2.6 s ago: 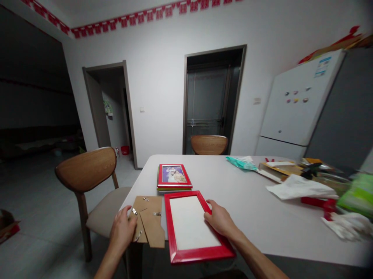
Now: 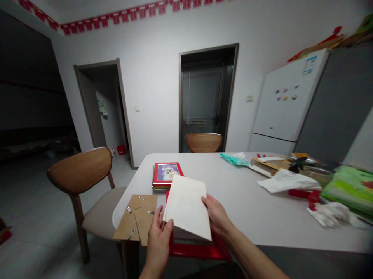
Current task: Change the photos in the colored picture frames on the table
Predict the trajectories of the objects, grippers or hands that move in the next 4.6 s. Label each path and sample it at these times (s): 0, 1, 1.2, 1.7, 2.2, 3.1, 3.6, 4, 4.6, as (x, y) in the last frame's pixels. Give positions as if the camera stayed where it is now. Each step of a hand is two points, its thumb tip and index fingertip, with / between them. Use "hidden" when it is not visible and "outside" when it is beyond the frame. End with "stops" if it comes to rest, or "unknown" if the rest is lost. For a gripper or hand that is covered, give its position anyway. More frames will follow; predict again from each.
red picture frame (couple in red dress and dark suit): (195, 236) (195, 236) (195, 236) (195, 236) (195, 236) (187, 219) stops
brown backing board with stand: (137, 218) (137, 218) (137, 218) (138, 215) (181, 219) (185, 216) stops
photo of couple in red dress and dark suit: (188, 205) (189, 218) (188, 219) (191, 218) (191, 218) hidden hidden hidden hidden
left hand: (173, 219)/(167, 207) (185, 258)/(186, 239) (170, 259)/(173, 231) (130, 237)/(132, 222) (179, 244)/(179, 223) (182, 256)/(181, 237) (181, 255)/(179, 242) (182, 257)/(179, 244) (181, 256)/(179, 240)
right hand: (199, 198)/(194, 194) (200, 206)/(196, 198) (194, 209)/(192, 201) (144, 238)/(145, 222) (204, 233)/(195, 221) (194, 238)/(186, 232) (193, 235)/(186, 229) (197, 214)/(195, 216) (198, 209)/(196, 212)

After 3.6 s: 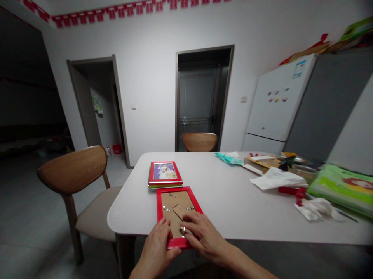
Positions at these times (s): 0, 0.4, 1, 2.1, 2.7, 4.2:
red picture frame (couple in red dress and dark suit): (181, 216) (181, 215) (180, 216) (178, 218) (177, 221) (212, 205)
brown backing board with stand: (179, 214) (179, 214) (180, 215) (181, 210) (176, 221) hidden
left hand: (176, 252)/(174, 240) (176, 254)/(174, 241) (176, 253)/(174, 237) (175, 258)/(172, 228) (175, 262)/(170, 229) (198, 219)/(186, 202)
right hand: (188, 232)/(181, 226) (192, 211)/(190, 214) (193, 206)/(191, 209) (165, 209)/(163, 215) (172, 196)/(173, 197) (222, 194)/(221, 188)

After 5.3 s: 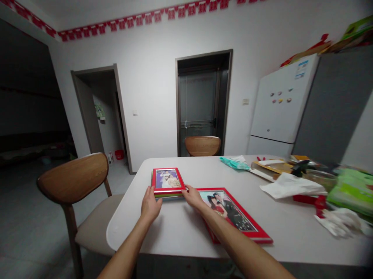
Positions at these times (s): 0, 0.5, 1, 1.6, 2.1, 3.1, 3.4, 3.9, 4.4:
red picture frame (purple wedding portrait): (168, 180) (172, 185) (174, 202) (179, 234) (180, 236) (179, 236) (179, 237) (179, 235) (181, 238)
brown backing board with stand: hidden hidden (177, 200) (178, 231) (179, 233) (176, 231) (177, 231) (178, 232) (179, 236)
left hand: (161, 200)/(155, 187) (163, 204)/(161, 197) (171, 208)/(171, 196) (156, 244)/(152, 222) (158, 247)/(155, 223) (157, 246)/(155, 226) (157, 247)/(155, 226) (157, 248)/(155, 226) (160, 249)/(159, 227)
right hand: (184, 185)/(184, 183) (187, 183)/(185, 185) (181, 226)/(179, 220) outside/(155, 266) (193, 223)/(191, 226) (182, 258)/(175, 259) (176, 248)/(173, 250) (163, 221)/(164, 225) (174, 211)/(172, 209)

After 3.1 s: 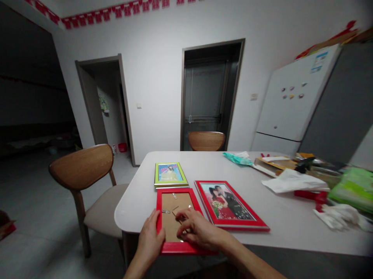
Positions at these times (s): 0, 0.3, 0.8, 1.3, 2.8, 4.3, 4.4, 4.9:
brown backing board with stand: (178, 215) (179, 216) (180, 216) (180, 220) (143, 215) (129, 217) stops
purple wedding photo with cream back: hidden hidden hidden hidden (184, 218) (155, 208) (156, 213) (157, 217)
left hand: (161, 227)/(159, 210) (161, 228)/(159, 211) (161, 229)/(159, 211) (164, 230)/(162, 212) (131, 214)/(129, 213) (149, 221)/(143, 206) (145, 225)/(140, 212) (142, 233)/(138, 218)
right hand: (184, 237)/(178, 238) (178, 229)/(175, 230) (167, 207)/(167, 210) (177, 198)/(175, 197) (200, 211)/(199, 205) (203, 207)/(198, 194) (203, 209)/(197, 198) (200, 214)/(195, 207)

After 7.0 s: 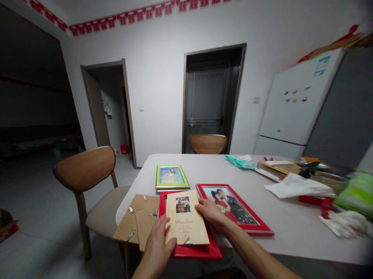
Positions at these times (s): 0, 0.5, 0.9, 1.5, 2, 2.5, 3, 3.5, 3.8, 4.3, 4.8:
brown backing board with stand: (138, 219) (138, 219) (138, 219) (137, 214) (157, 210) (186, 218) (183, 220) (182, 218) (180, 219) stops
left hand: (171, 239)/(170, 218) (175, 244)/(175, 226) (168, 250)/(168, 224) (137, 234)/(142, 221) (150, 229)/(157, 217) (177, 237)/(182, 226) (185, 254)/(180, 231) (180, 257)/(179, 230) stops
right hand: (195, 210)/(187, 203) (193, 208)/(196, 209) (192, 209)/(197, 209) (145, 238)/(149, 224) (183, 233)/(171, 215) (212, 240)/(197, 220) (203, 245)/(194, 223) (186, 250)/(183, 246) (188, 247)/(183, 245) (194, 212)/(194, 217) (176, 216)/(173, 217)

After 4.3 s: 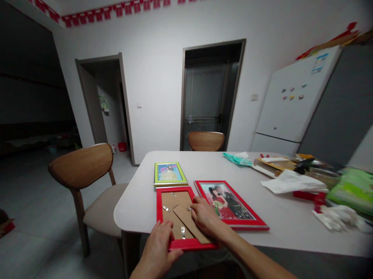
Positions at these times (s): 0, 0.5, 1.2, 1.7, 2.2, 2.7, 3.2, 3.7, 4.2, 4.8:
red picture frame (purple wedding portrait): (181, 217) (180, 217) (182, 220) (184, 222) (178, 210) (170, 208) (175, 217) (206, 205) (228, 201) (228, 201)
purple wedding photo with cream back: hidden hidden hidden hidden hidden (170, 206) (175, 214) (205, 202) (227, 199) (228, 199)
left hand: (177, 253)/(176, 224) (177, 255)/(175, 226) (178, 260)/(175, 228) (179, 265)/(178, 232) (175, 247)/(177, 222) (158, 221)/(156, 210) (155, 242)/(156, 241) (199, 236)/(195, 238) (222, 221)/(217, 216) (162, 189)/(157, 179)
right hand: (192, 208)/(192, 213) (174, 213)/(171, 214) (174, 198)/(172, 198) (177, 192)/(177, 195) (200, 191)/(197, 188) (188, 202)/(190, 191) (196, 208)/(191, 196) (222, 196)/(215, 182) (244, 196)/(237, 187) (183, 185)/(182, 180)

